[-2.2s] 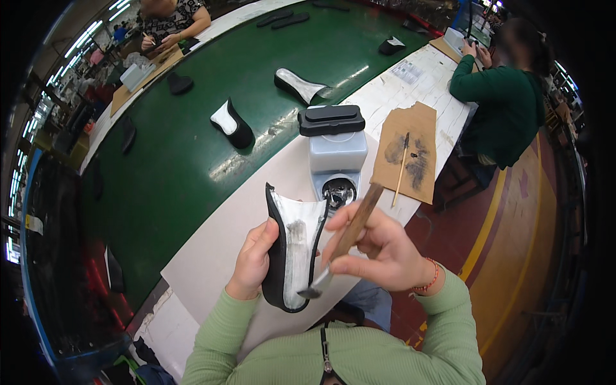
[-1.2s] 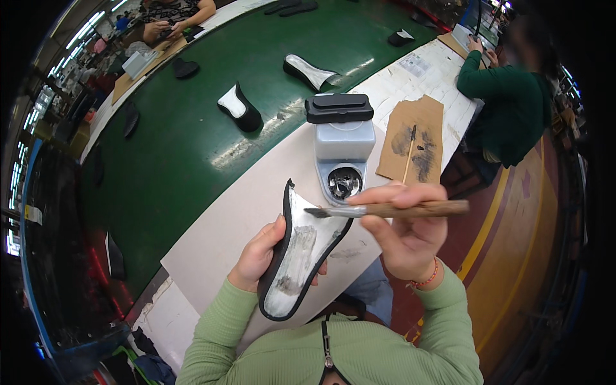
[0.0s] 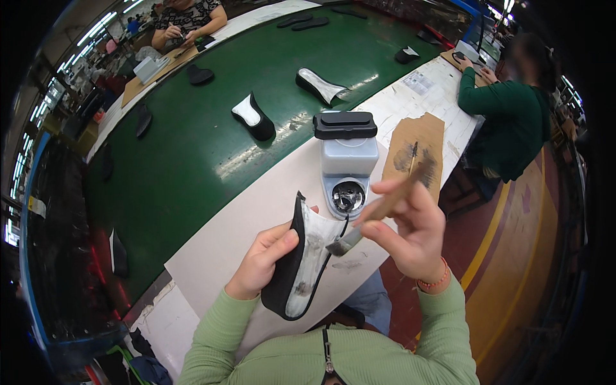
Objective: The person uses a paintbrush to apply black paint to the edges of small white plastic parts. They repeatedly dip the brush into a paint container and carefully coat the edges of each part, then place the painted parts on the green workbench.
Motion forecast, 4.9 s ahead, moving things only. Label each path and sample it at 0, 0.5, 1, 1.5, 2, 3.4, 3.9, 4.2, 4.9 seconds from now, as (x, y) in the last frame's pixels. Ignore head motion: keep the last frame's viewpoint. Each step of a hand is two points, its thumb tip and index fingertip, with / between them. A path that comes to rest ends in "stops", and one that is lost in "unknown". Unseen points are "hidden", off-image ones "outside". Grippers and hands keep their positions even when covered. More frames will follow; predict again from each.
black and white wedge shoe heel: (301, 258) (304, 259) (304, 260) (296, 259) (295, 266) (314, 291) (313, 292) (312, 291) (306, 286)
large wooden-handled paintbrush: (379, 209) (394, 215) (380, 209) (394, 179) (370, 179) (415, 212) (407, 203) (408, 202) (426, 241)
left hand: (295, 234)/(312, 216) (299, 235)/(316, 219) (297, 235)/(315, 221) (285, 237)/(300, 225) (289, 249)/(294, 224) (314, 292)/(321, 233) (319, 301)/(332, 247) (317, 299)/(331, 244) (313, 289)/(325, 240)
right hand: (362, 229)/(372, 191) (362, 229)/(390, 201) (362, 233)/(376, 194) (389, 184)/(397, 163) (363, 188)/(377, 163) (401, 226)/(448, 165) (408, 207)/(433, 148) (409, 204)/(433, 147) (390, 252)/(488, 196)

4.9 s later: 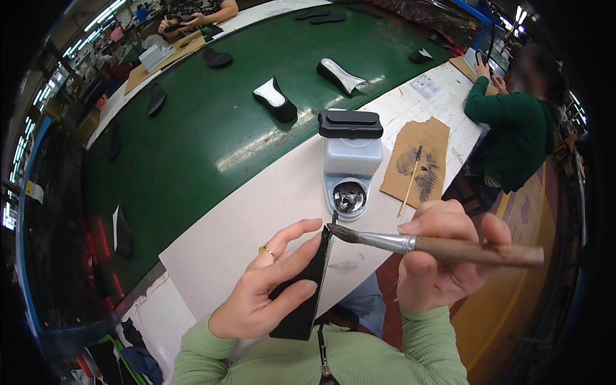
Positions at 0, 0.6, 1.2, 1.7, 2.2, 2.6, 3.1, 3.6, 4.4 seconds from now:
black and white wedge shoe heel: (304, 287) (304, 287) (309, 285) (309, 281) (308, 277) (284, 263) (286, 258) (304, 273) hidden
large wooden-handled paintbrush: (433, 247) (426, 270) (416, 267) (400, 282) (397, 284) (388, 182) (376, 182) (377, 201) (392, 224)
left hand: (311, 289)/(327, 241) (312, 287)/(323, 233) (315, 286)/(321, 224) (312, 280)/(305, 211) (307, 273)/(295, 206) (274, 241)/(281, 215) (276, 245)/(276, 216) (297, 275)/(295, 227) unknown
right hand: (395, 256)/(498, 206) (368, 275)/(489, 245) (359, 274)/(473, 244) (345, 286)/(448, 273) (351, 283)/(429, 262) (383, 184)/(405, 154) (367, 190)/(378, 165) (373, 210)/(395, 163) (370, 240)/(419, 178)

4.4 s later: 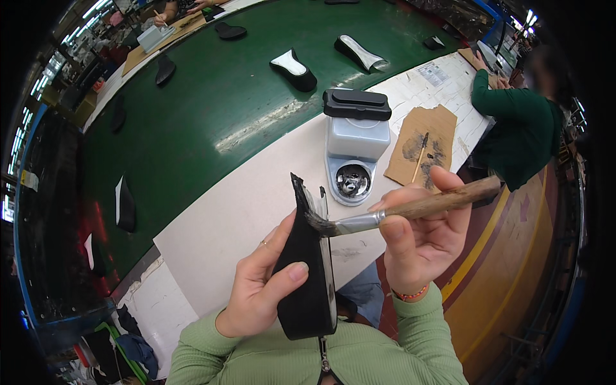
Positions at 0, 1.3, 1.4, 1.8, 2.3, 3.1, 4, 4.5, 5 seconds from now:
black and white wedge shoe heel: hidden (290, 244) (288, 244) (283, 241) (275, 236) (271, 231) (276, 231) (271, 231) (272, 249)
large wooden-handled paintbrush: (404, 212) (391, 223) (391, 225) (394, 232) (398, 245) (404, 268) (400, 250) (402, 268) (395, 168)
right hand: (379, 228)/(435, 164) (371, 236)/(415, 176) (372, 236)/(416, 176) (373, 244)/(417, 184) (372, 258)/(419, 198) (370, 283)/(428, 229) (369, 265)/(427, 203) (366, 282)/(426, 221) (388, 170)/(402, 146)

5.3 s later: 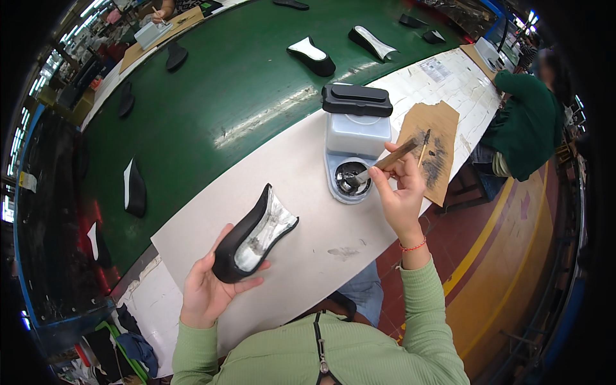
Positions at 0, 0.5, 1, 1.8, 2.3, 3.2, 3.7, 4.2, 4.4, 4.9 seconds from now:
black and white wedge shoe heel: (254, 238) (259, 225) (260, 220) (251, 226) (251, 227) (258, 244) (260, 258) (271, 260) (275, 264) (283, 267)
large wooden-handled paintbrush: (385, 163) (359, 187) (348, 190) (369, 216) (384, 224) (404, 241) (409, 256) (411, 285) (407, 288) (405, 291)
left hand: (217, 255)/(236, 225) (266, 260)/(235, 214) (294, 259)/(236, 247) (289, 260)/(246, 273) (292, 261)/(244, 267) (285, 273)/(238, 239) (286, 283)/(234, 228) (292, 290)/(255, 223) (291, 290)/(269, 226) (286, 287)/(272, 226)
right hand: (373, 169)/(387, 145) (365, 184)/(366, 160) (356, 186)/(365, 149) (379, 213)/(390, 161) (389, 231)/(402, 162) (381, 259)/(428, 173) (369, 276)/(437, 192) (350, 315)/(445, 241) (342, 302)/(432, 253) (344, 294)/(421, 268)

